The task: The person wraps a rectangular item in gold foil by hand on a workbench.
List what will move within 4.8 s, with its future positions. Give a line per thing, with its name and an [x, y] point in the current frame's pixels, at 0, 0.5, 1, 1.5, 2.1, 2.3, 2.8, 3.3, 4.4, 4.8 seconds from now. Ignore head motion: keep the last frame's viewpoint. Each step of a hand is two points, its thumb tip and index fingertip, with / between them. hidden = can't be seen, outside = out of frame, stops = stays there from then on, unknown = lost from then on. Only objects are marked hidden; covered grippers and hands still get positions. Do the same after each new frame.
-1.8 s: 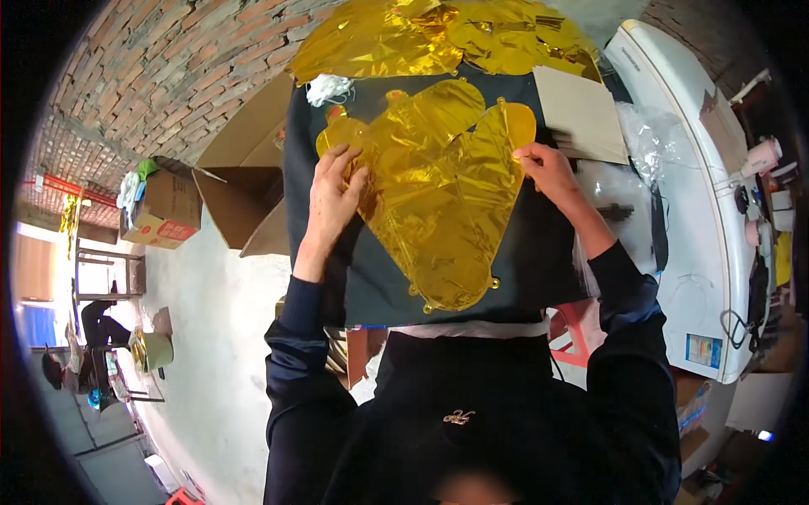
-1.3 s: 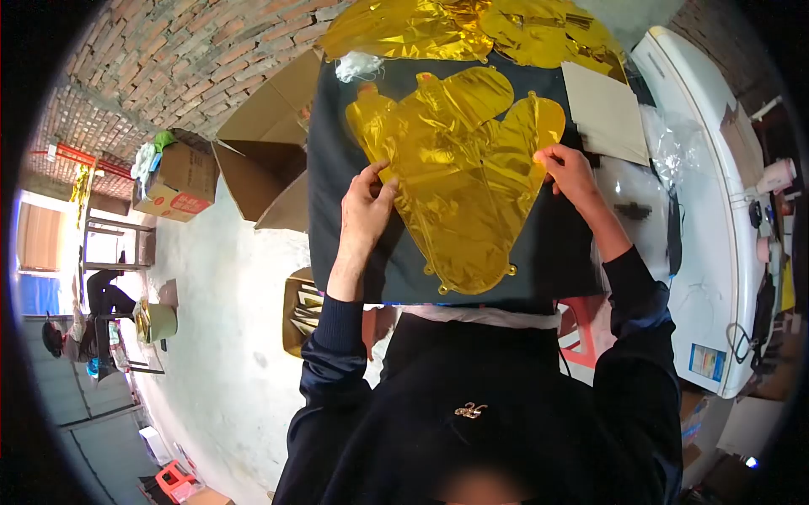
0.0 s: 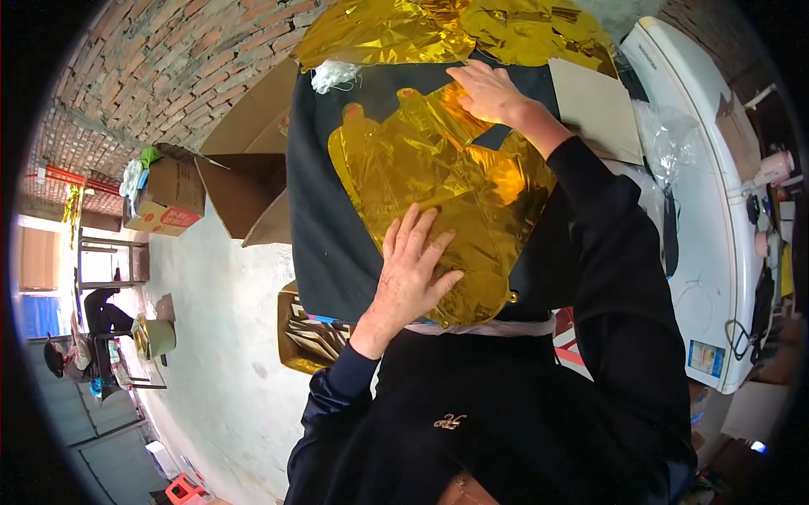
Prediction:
gold foil letter balloon: [442, 170] [463, 171] [464, 166] [464, 164] [483, 154] stops
left hand: [458, 273]/[451, 234] [457, 273]/[450, 234] [457, 273]/[450, 234] [483, 229]/[478, 177] [491, 215]/[481, 168] [493, 214]/[482, 167] [491, 215]/[480, 169] [487, 212]/[481, 167] [474, 134]/[462, 103] [553, 37]/outside
right hand: [462, 101]/[453, 73] [494, 94]/[494, 92] [497, 93]/[498, 81] [495, 102]/[491, 84] [575, 44]/[581, 40] [578, 51]/[580, 49] [569, 45]/[574, 37] [569, 40]/[568, 38] [591, 19]/[592, 13] [570, 22]/[565, 8]

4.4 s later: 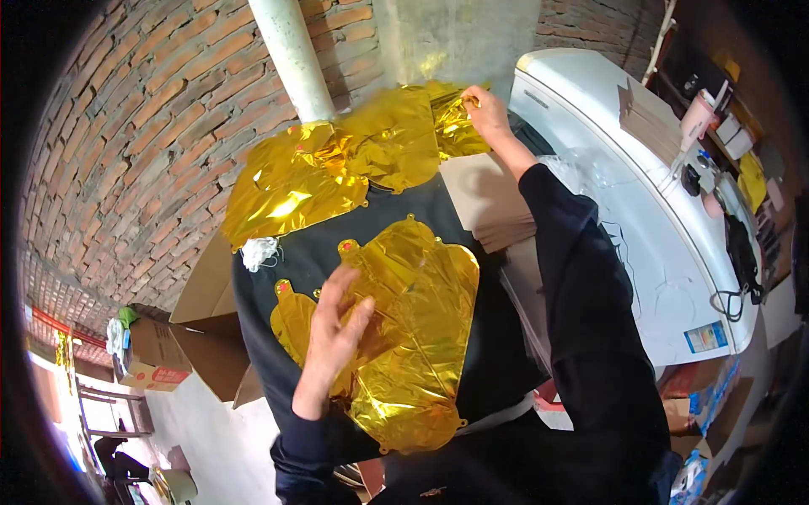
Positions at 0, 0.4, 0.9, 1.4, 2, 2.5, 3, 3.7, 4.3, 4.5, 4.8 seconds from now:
gold foil letter balloon: [458, 124] [445, 129] [445, 137] [400, 123] [417, 108] [440, 145] [367, 150] [287, 211] [238, 280] [285, 309] [330, 319]
crinkled gold foil balloon: hidden hidden hidden [474, 111] [465, 103] [461, 100] [478, 113] [474, 122] [462, 138] stops
left hand: [372, 301]/[357, 270] [421, 160]/[394, 122] [435, 152]/[428, 145] [359, 149]/[350, 150] [387, 122]/[384, 124] [420, 163]/[414, 160] [292, 187]/[291, 187] [187, 232]/[196, 202] [122, 262]/[129, 206] [162, 266]/[189, 231] [233, 315]/[277, 274]
right hand: [463, 103]/[462, 95] [438, 126]/[428, 115] [435, 116]/[433, 109] [461, 79]/[476, 56] [481, 114]/[490, 115] [458, 122]/[465, 117] [481, 88]/[489, 91] [455, 108]/[456, 103] [296, 268]/[267, 234] [303, 261]/[303, 252] [343, 251]/[350, 255]

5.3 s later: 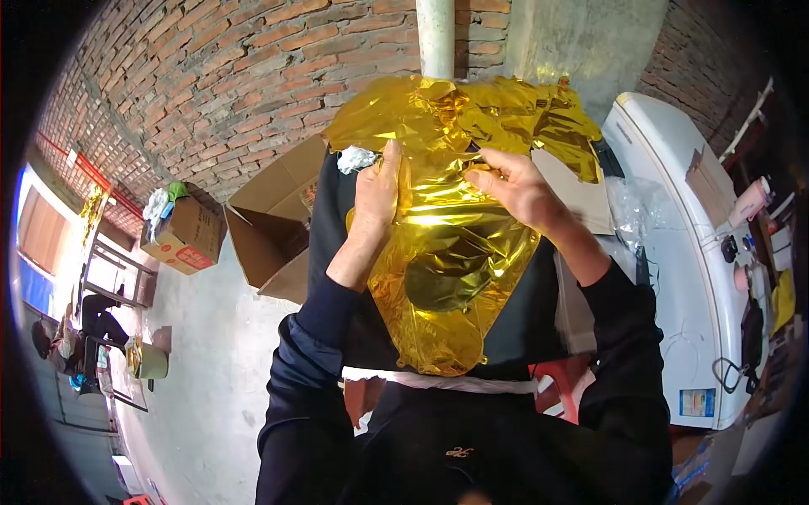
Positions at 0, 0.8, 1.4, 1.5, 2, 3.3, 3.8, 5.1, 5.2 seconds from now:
gold foil letter balloon: [442, 208] [434, 149] [390, 184] [411, 196] [442, 259] [411, 208] [390, 163] [439, 276] [437, 276]
crinkled gold foil balloon: [564, 126] [552, 121] [569, 109] [566, 120] [555, 124] stops
left hand: [394, 143]/[408, 175] [369, 137]/[379, 128] [303, 169]/[295, 142] [318, 174]/[315, 154] [375, 221]/[378, 211] [374, 116]/[383, 127] [257, 79]/[262, 90] [444, 372]/[432, 390] [447, 373]/[435, 390]
right hand: [466, 175]/[462, 168] [537, 98]/[532, 107] [581, 113]/[586, 112] [578, 128]/[586, 129] [551, 121]/[551, 117] [443, 184]/[428, 154] [518, 195]/[511, 185] [433, 181]/[432, 180] [428, 183]/[428, 181]

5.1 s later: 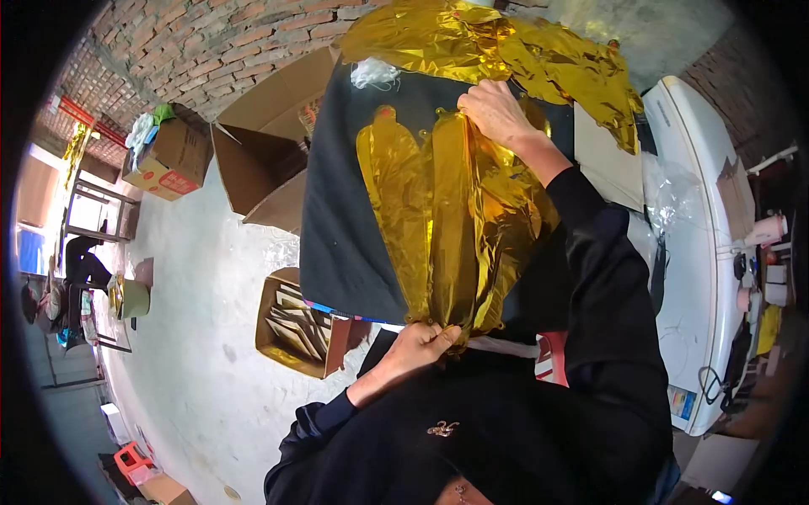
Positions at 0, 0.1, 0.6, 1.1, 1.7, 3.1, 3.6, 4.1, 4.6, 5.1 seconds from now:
gold foil letter balloon: [465, 221] [463, 221] [466, 229] [464, 229] [462, 231] [471, 234] [476, 232] [482, 232] [482, 232] [470, 225]
left hand: [457, 333]/[440, 350] [460, 334]/[443, 351] [471, 342]/[468, 332] [468, 345]/[467, 333] [448, 352]/[440, 345] [474, 206]/[467, 166] [490, 177]/[491, 144] [493, 184]/[494, 149] [495, 185]/[496, 146] [495, 179]/[486, 139]
right hand: [466, 110]/[466, 108] [461, 111]/[460, 109] [456, 121]/[448, 120] [454, 125]/[448, 123] [447, 128]/[444, 123] [499, 189]/[492, 178] [460, 251]/[459, 217] [446, 311]/[441, 266] [518, 218]/[522, 204] [525, 131]/[547, 134]

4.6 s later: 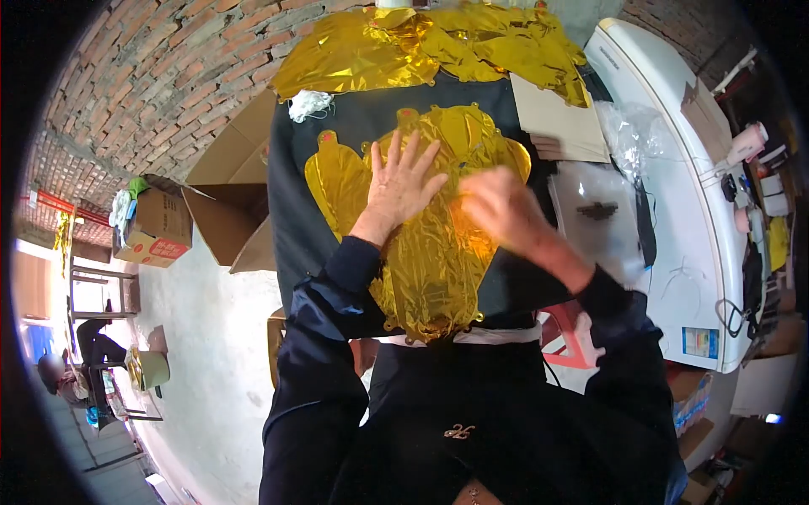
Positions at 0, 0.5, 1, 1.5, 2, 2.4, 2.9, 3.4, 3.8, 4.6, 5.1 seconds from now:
gold foil letter balloon: [436, 227] [437, 223] [433, 225] [434, 225] [431, 223] [424, 225] [424, 224] [423, 224] stops
left hand: [444, 178]/[436, 140] [441, 172]/[423, 136] [437, 175]/[428, 147] [439, 170]/[434, 145] [438, 172]/[431, 147] [438, 176]/[427, 171] [437, 179]/[422, 166] [432, 168]/[417, 135] [407, 138]/[411, 104] [396, 123]/[385, 111] [391, 130]/[379, 127]
right hand: [468, 205]/[469, 190] [465, 116]/[490, 113] [458, 115]/[470, 108] [462, 113]/[469, 101] [437, 108]/[450, 94] [445, 126]/[442, 122] [441, 155]/[437, 150] [443, 164]/[435, 155] stops

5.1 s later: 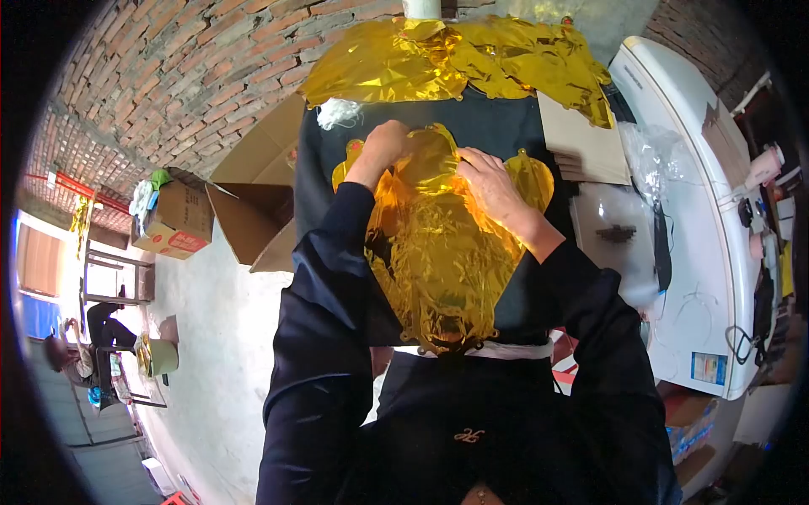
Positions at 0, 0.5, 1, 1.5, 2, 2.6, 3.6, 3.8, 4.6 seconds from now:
left hand: [418, 144]/[406, 139] [430, 145]/[427, 125] [451, 163]/[456, 140] [452, 163]/[457, 140] [452, 165]/[457, 140] [447, 164]/[452, 125] [421, 131]/[420, 115] [395, 133]/[395, 119] [442, 166]/[448, 143]
right hand: [469, 179]/[459, 167] [468, 179]/[457, 166] [472, 190]/[465, 180] [484, 200]/[475, 188] [482, 156]/[478, 152] [449, 152]/[461, 157] [461, 152]/[471, 156] [465, 152]/[478, 159] [471, 155]/[482, 160]

